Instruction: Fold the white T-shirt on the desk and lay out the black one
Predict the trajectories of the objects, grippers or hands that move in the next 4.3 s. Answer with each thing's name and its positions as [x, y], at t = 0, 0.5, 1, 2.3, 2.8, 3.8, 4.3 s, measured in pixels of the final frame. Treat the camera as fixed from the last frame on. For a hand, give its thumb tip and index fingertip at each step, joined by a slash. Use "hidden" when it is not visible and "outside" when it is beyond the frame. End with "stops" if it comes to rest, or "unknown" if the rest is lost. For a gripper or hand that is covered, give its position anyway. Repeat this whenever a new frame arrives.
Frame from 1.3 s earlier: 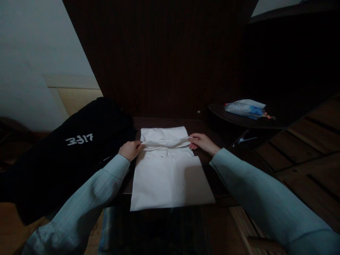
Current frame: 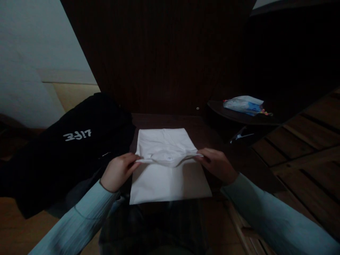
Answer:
white T-shirt: [168, 164] [168, 165] [167, 166] [168, 166] [167, 148] [166, 155] [167, 154]
left hand: [141, 162]/[141, 161] [143, 145]/[141, 144] [135, 194]/[142, 188] [133, 193]/[145, 187] [141, 96]/[138, 96] [146, 109]/[140, 104] [145, 159]/[143, 155]
right hand: [197, 156]/[197, 157] [199, 142]/[197, 143] [202, 186]/[197, 184] [206, 182]/[196, 180] [189, 98]/[191, 99] [179, 105]/[180, 103] [187, 150]/[190, 149]

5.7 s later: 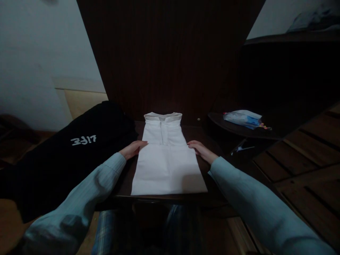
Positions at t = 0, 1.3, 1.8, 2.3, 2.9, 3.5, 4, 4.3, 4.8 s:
white T-shirt: [166, 154] [167, 155] [167, 155] [166, 158] [166, 158] [161, 160] [162, 156] [166, 161] [165, 163]
left hand: [150, 143]/[148, 145] [158, 143]/[153, 144] [155, 142]/[151, 142] [162, 176]/[164, 162] [173, 153]/[177, 147] [173, 154]/[177, 146] unknown
right hand: [189, 147]/[188, 146] [171, 146]/[174, 144] [172, 144]/[175, 144] [173, 170]/[173, 157] [176, 131]/[175, 130] [172, 117]/[173, 116] [186, 146]/[185, 146] [190, 160]/[189, 159] [186, 152]/[182, 151]

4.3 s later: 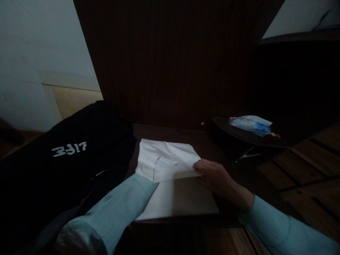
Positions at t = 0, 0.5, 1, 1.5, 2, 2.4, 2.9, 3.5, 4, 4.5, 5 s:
white T-shirt: [173, 178] [173, 183] [177, 187] [190, 193] [173, 185] [172, 182] [175, 188] [171, 185] stops
right hand: [198, 174]/[197, 173] [194, 165]/[189, 163] [194, 146]/[191, 144] [203, 136]/[200, 131] [208, 197]/[201, 196] [212, 202]/[206, 199] [223, 195]/[212, 192] [190, 148]/[192, 154] [194, 147]/[195, 153] [189, 152]/[186, 149] [189, 153]/[186, 149]

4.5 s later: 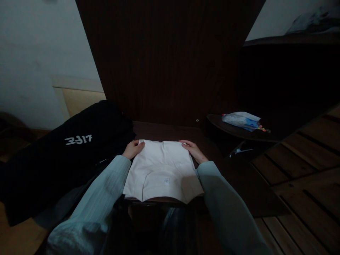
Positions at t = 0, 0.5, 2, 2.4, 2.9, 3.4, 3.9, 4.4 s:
left hand: [145, 144]/[142, 148] [141, 139]/[140, 146] [141, 140]/[140, 145] [138, 139]/[138, 143] [146, 145]/[150, 135] [155, 153]/[156, 144] [154, 149]/[155, 144] [159, 142]/[155, 144]
right hand: [181, 146]/[179, 143] [181, 146]/[180, 143] [183, 144]/[184, 142] [185, 142]/[188, 141] [184, 143]/[185, 136] [169, 155]/[170, 141] [169, 154]/[171, 144] [166, 142]/[170, 146]

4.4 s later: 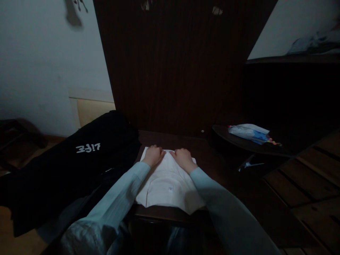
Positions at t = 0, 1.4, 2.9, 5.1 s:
left hand: [164, 152]/[160, 154] [167, 156]/[169, 150] [150, 151]/[153, 147] [143, 147]/[141, 146]
right hand: [171, 152]/[176, 156] [168, 156]/[169, 149] [180, 149]/[178, 149] [189, 149]/[192, 154]

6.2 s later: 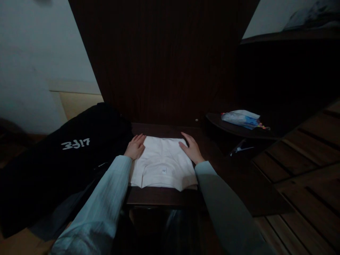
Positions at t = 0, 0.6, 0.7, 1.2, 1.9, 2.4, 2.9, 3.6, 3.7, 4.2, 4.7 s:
white T-shirt: [163, 162] [164, 162] [165, 162] [181, 174] [191, 158] [192, 158] [192, 158] [189, 156] stops
left hand: [143, 145]/[146, 136] [143, 143]/[141, 136] [142, 143]/[140, 136] [142, 138]/[140, 136] [150, 144]/[150, 140] [168, 166]/[166, 163] [170, 170]/[167, 169] [161, 154]/[163, 150] [161, 155]/[163, 149] [161, 155]/[163, 152] [161, 159]/[160, 160]
right hand: [180, 144]/[181, 135] [191, 154]/[193, 152] [192, 156]/[193, 156] [202, 155]/[196, 153] [170, 183]/[166, 165] [219, 170]/[222, 163] [229, 177]/[226, 178] [215, 184]/[212, 180] stops

